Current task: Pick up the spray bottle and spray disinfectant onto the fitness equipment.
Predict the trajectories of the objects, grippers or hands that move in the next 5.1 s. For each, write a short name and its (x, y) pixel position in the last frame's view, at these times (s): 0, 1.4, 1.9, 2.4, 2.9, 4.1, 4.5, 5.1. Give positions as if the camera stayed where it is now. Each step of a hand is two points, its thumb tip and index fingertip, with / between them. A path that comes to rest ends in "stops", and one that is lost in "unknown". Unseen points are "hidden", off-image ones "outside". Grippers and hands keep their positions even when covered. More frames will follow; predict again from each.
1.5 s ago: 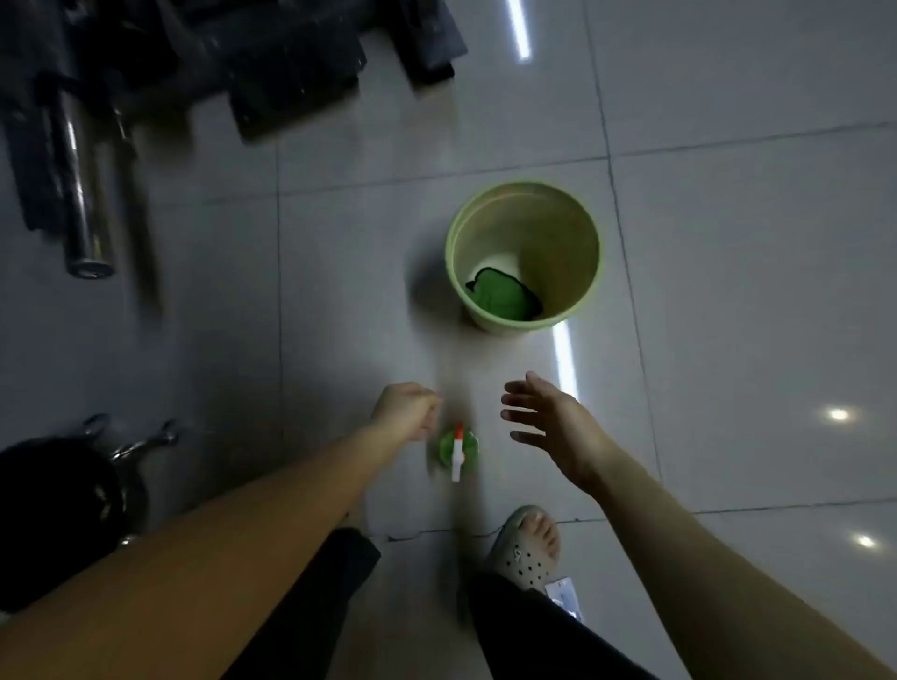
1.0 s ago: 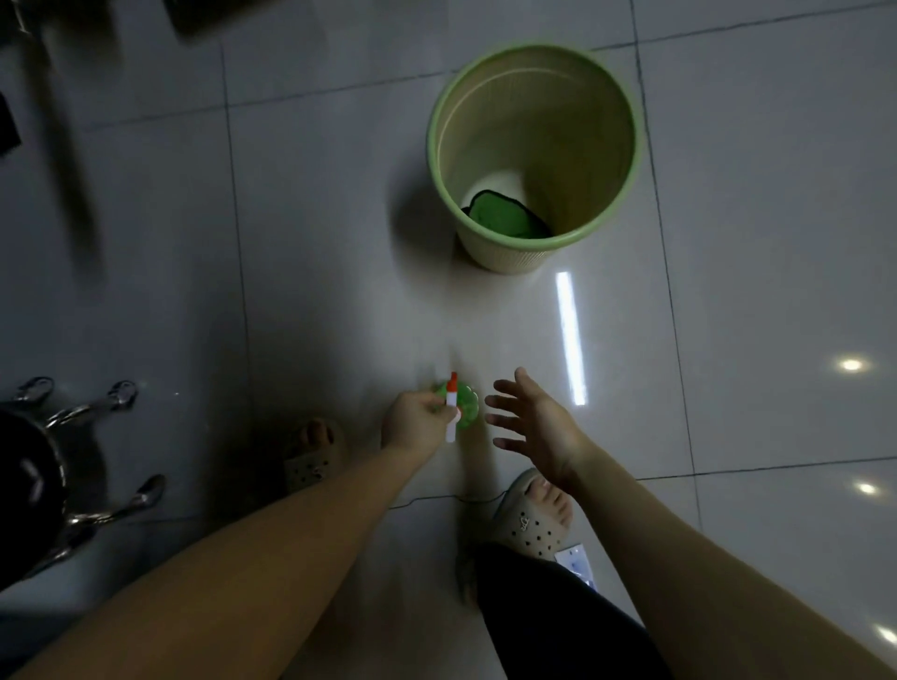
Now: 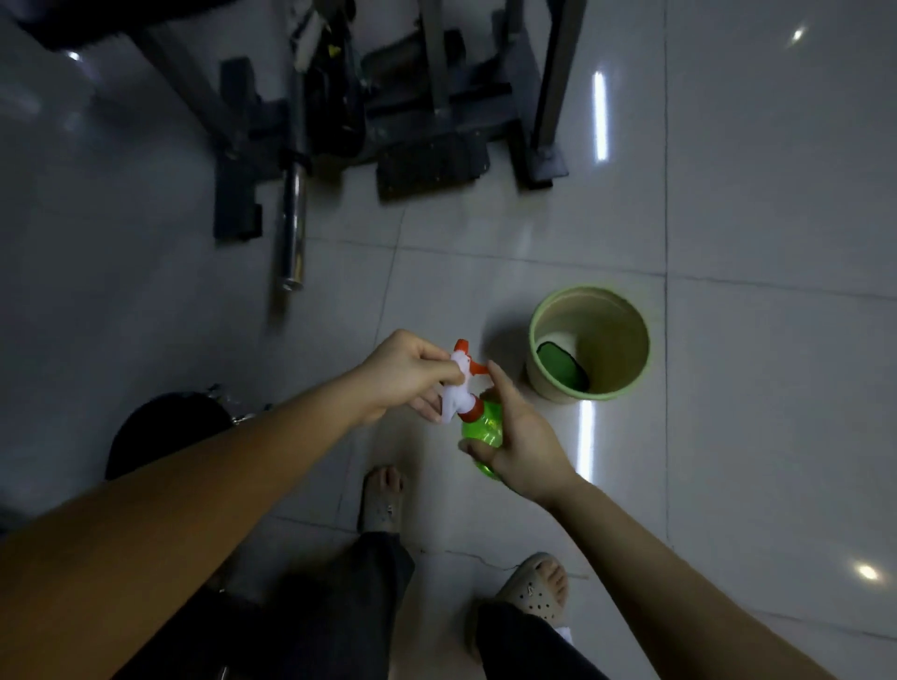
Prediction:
green spray bottle with white and red trigger head: (478, 416) hidden hidden outside outside outside outside outside

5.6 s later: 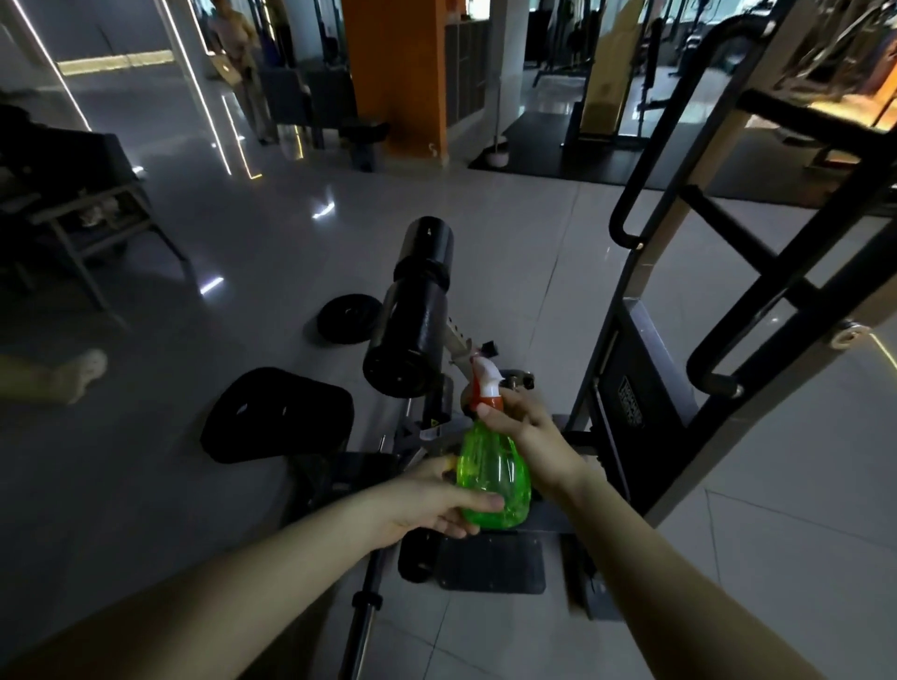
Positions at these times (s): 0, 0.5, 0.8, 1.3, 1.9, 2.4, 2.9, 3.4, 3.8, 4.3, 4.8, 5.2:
green spray bottle with white and red trigger head: (492, 457) (505, 502) (483, 509) (343, 506) (250, 476) (245, 426) (253, 359) (341, 279) (347, 267) (292, 272) (273, 294) (287, 276)
left hand: (504, 507)/(490, 473) (511, 554)/(497, 518) (482, 564)/(472, 525) (341, 542)/(345, 510) (219, 500)/(267, 499) (212, 452)/(260, 442) (219, 377)/(268, 377) (329, 284)/(338, 298) (338, 268)/(346, 286) (275, 272)/(296, 287) (253, 290)/(280, 307) (268, 277)/(294, 290)
right hand: (476, 409)/(471, 402) (494, 458)/(487, 442) (473, 470)/(469, 451) (319, 476)/(340, 433) (225, 456)/(279, 415) (217, 408)/(269, 366) (233, 333)/(276, 306) (329, 251)/(348, 246) (339, 240)/(351, 235) (268, 259)/(312, 247) (248, 276)/(304, 265) (264, 260)/(311, 248)

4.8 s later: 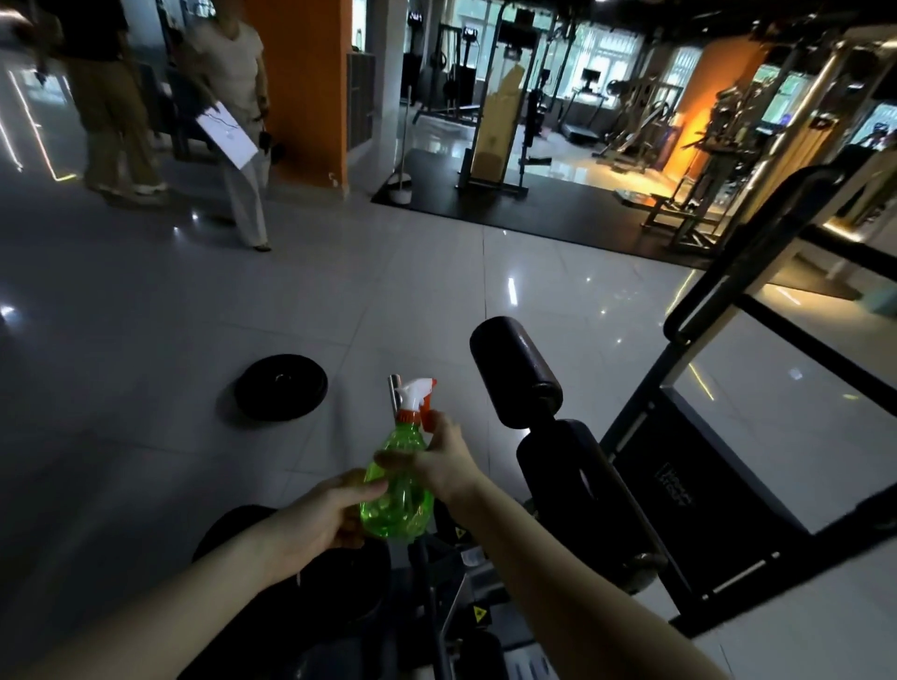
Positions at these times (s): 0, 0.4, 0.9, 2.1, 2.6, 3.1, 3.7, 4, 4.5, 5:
green spray bottle with white and red trigger head: (401, 474) (431, 449) (606, 391) (719, 452) (727, 434) (731, 454) (765, 499) (768, 551) outside outside
left hand: (393, 484)/(397, 484) (427, 465)/(424, 460) (626, 426)/(592, 407) (763, 473)/(707, 463) (766, 452)/(726, 451) (772, 473)/(729, 470) (815, 535)/(761, 513) (823, 603)/(760, 565) outside outside
right hand: (372, 457)/(416, 413) (408, 436)/(437, 394) (604, 379)/(587, 340) (711, 427)/(669, 414) (716, 419)/(674, 398) (722, 441)/(675, 413) (758, 486)/(706, 450) (752, 534)/(711, 495) outside/(686, 635) outside

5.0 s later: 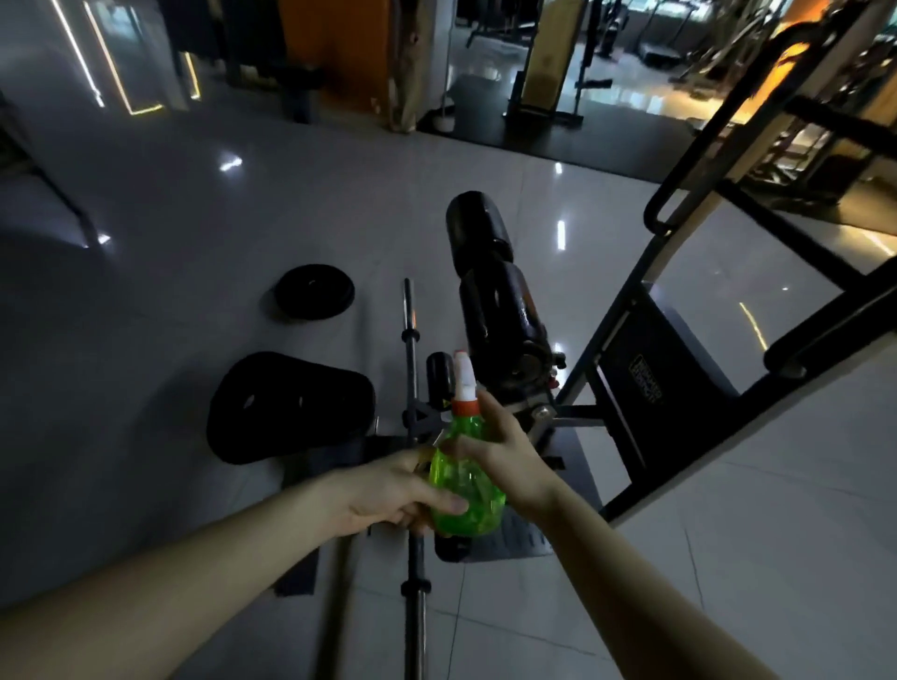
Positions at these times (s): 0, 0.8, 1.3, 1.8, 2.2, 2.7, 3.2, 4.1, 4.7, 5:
green spray bottle with white and red trigger head: (467, 463) (300, 476) (247, 483) (198, 485) (188, 459) (220, 430) (276, 426) (207, 479) (131, 488) (92, 484)
left hand: (467, 508)/(470, 474) (298, 489)/(304, 485) (243, 502)/(250, 501) (191, 504)/(202, 504) (179, 477)/(194, 471) (216, 449)/(216, 450) (268, 434)/(276, 438) (183, 489)/(207, 491) (103, 504)/(133, 498) (63, 499)/(87, 495)
right hand: (446, 447)/(452, 399) (285, 465)/(304, 445) (228, 468)/(246, 444) (169, 475)/(198, 447) (160, 462)/(197, 421) (195, 423)/(222, 394) (260, 416)/(284, 399) (203, 454)/(246, 445) (122, 463)/(171, 452) (79, 462)/(131, 450)

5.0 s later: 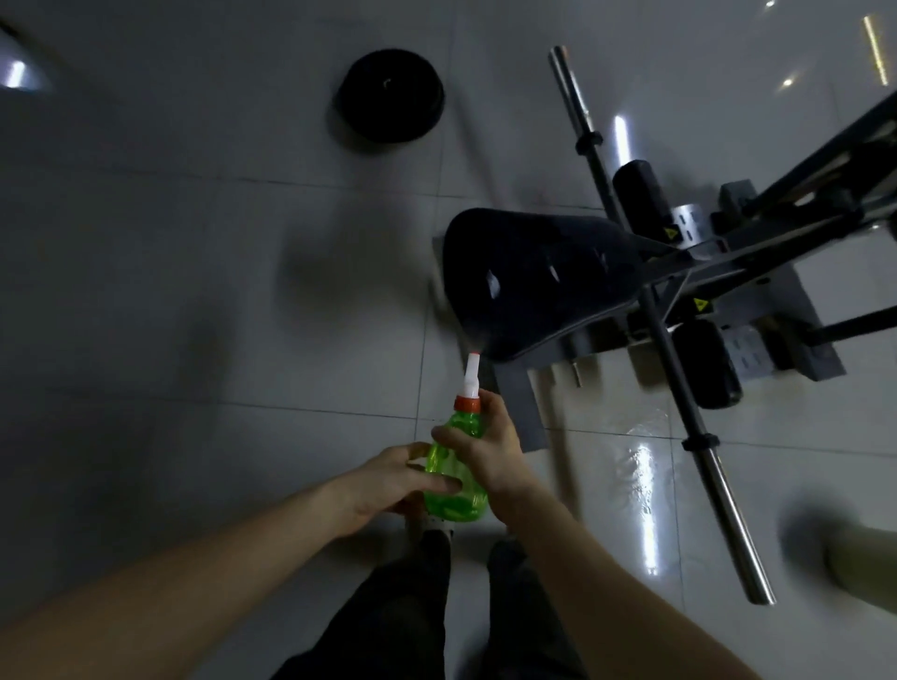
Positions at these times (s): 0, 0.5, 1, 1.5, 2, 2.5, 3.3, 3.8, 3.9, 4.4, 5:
green spray bottle with white and red trigger head: (460, 454) (412, 413) (388, 310) (412, 198) (447, 154) (461, 96) (533, 101) (559, 144) (559, 150) (541, 128) (519, 81)
left hand: (453, 484)/(455, 465) (410, 434)/(415, 429) (383, 322)/(390, 330) (408, 198)/(409, 212) (438, 139)/(443, 159) (447, 72)/(456, 102) (514, 80)/(518, 100) (552, 133)/(556, 141) (550, 135)/(555, 150) (532, 120)/(539, 122) (509, 64)/(512, 90)
right hand: (434, 434)/(461, 398) (387, 388)/(417, 353) (361, 280)/(397, 257) (402, 164)/(436, 168) (460, 126)/(492, 149) (488, 77)/(515, 108) (562, 80)/(584, 120) (581, 137)/(589, 158) (583, 139)/(591, 164) (558, 120)/(567, 135) (530, 66)/(544, 84)

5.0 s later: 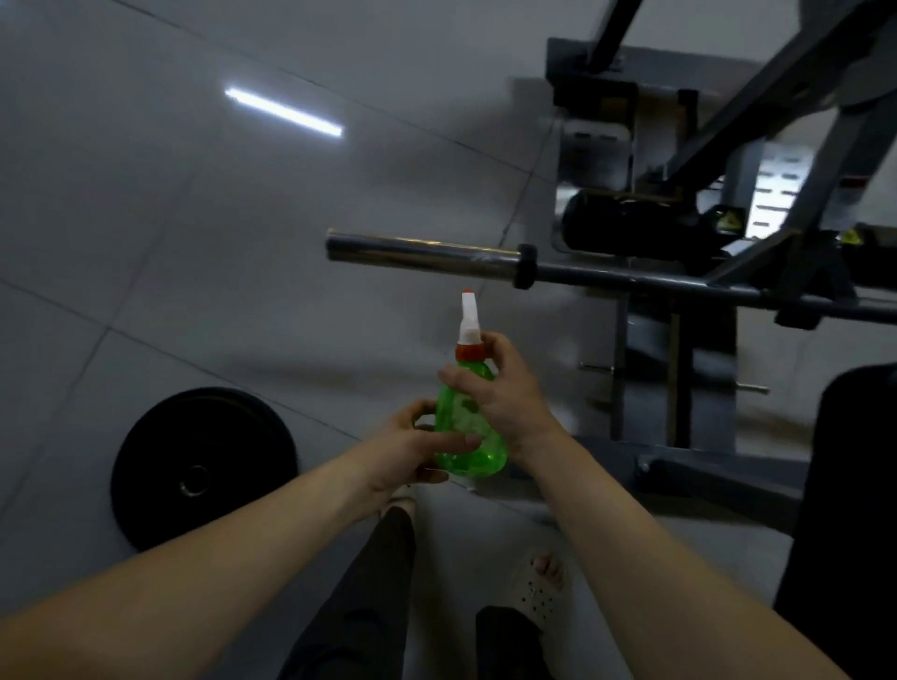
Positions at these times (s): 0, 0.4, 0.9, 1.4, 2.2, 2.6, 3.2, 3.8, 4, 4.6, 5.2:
green spray bottle with white and red trigger head: (471, 405) (380, 391) (345, 358) (411, 321) (596, 301) (638, 290) (642, 211) (553, 162) (547, 165) (505, 163) (528, 216)
left hand: (481, 447)/(463, 412) (384, 427)/(372, 394) (337, 390)/(347, 368) (392, 341)/(408, 333) (584, 323)/(582, 322) (616, 317)/(619, 309) (707, 126)/(687, 147) (599, 166)/(600, 142) (582, 173)/(589, 157) (539, 175)/(548, 163) (566, 225)/(584, 177)
right hand: (439, 367)/(463, 340) (337, 364)/(366, 329) (304, 340)/(339, 293) (384, 308)/(426, 267) (579, 284)/(613, 256) (629, 302)/(656, 256) (586, 294)/(643, 219) (495, 203)/(559, 188) (489, 195)/(543, 193) (453, 176)/(501, 189) (479, 256)/(526, 244)

